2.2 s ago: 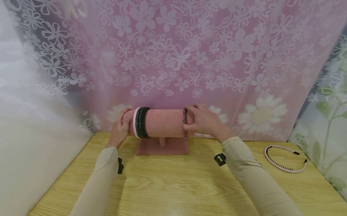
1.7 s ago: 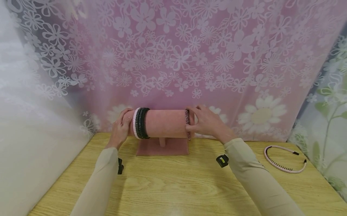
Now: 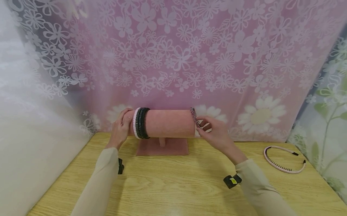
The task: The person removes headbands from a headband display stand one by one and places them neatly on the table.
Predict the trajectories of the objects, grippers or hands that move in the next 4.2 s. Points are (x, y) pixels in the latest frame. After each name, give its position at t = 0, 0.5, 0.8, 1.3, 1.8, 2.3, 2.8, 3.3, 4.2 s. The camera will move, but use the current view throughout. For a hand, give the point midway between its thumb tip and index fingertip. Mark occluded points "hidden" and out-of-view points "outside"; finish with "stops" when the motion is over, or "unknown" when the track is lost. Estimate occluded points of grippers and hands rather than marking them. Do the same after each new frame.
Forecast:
dark toothed headband with pinkish beads: (196, 119) (210, 123) (220, 130) (231, 142) (239, 151) (242, 155) (244, 154) (244, 155) (245, 152)
right hand: (200, 124) (216, 131) (225, 140) (233, 151) (240, 160) (241, 164) (243, 165) (244, 165) (245, 159)

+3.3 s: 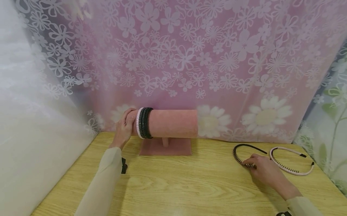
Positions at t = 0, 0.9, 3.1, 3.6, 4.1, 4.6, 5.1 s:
right hand: (248, 166) (249, 160) (207, 131) (197, 126) (190, 123) (181, 120) (169, 120)

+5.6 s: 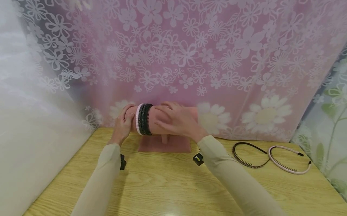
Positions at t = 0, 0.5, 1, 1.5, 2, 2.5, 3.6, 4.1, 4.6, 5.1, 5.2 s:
black toothed headband: (147, 119) (147, 119) (147, 119) (148, 119) (148, 120) (149, 120) (157, 121) (161, 121) (165, 122) (168, 122) (169, 122)
right hand: (159, 115) (154, 117) (150, 118) (152, 113) (150, 119) (153, 117) (159, 115) (163, 115) (167, 115) (171, 115) (171, 115)

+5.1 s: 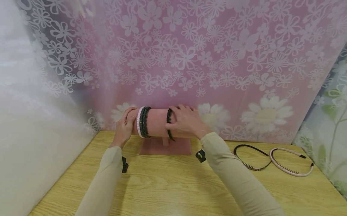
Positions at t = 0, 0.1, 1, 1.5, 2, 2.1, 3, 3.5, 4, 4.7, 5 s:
black toothed headband: (169, 123) (170, 123) (176, 124) (178, 124) (181, 124) (181, 124) (187, 123) (189, 124) (192, 124) stops
right hand: (172, 116) (172, 116) (178, 116) (180, 116) (183, 116) (183, 116) (189, 116) (191, 117) (193, 117) (195, 117) (197, 120)

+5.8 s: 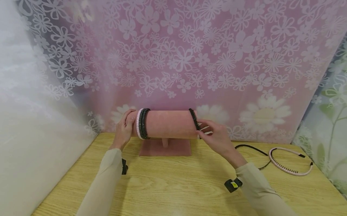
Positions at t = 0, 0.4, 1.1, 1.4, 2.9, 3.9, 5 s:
black toothed headband: (195, 122) (201, 122) (206, 130) (207, 135) (212, 154) (208, 155) (208, 155)
right hand: (200, 126) (206, 127) (214, 140) (215, 145) (211, 163) (216, 158) (204, 128)

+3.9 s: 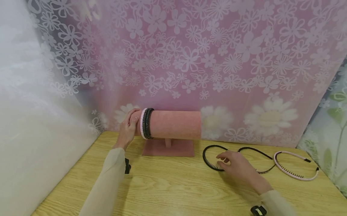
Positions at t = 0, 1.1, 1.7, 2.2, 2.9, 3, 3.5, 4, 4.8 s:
right hand: (220, 160) (209, 129) (195, 123) (184, 121) (165, 121) (163, 121) (158, 121) (155, 121) (152, 121)

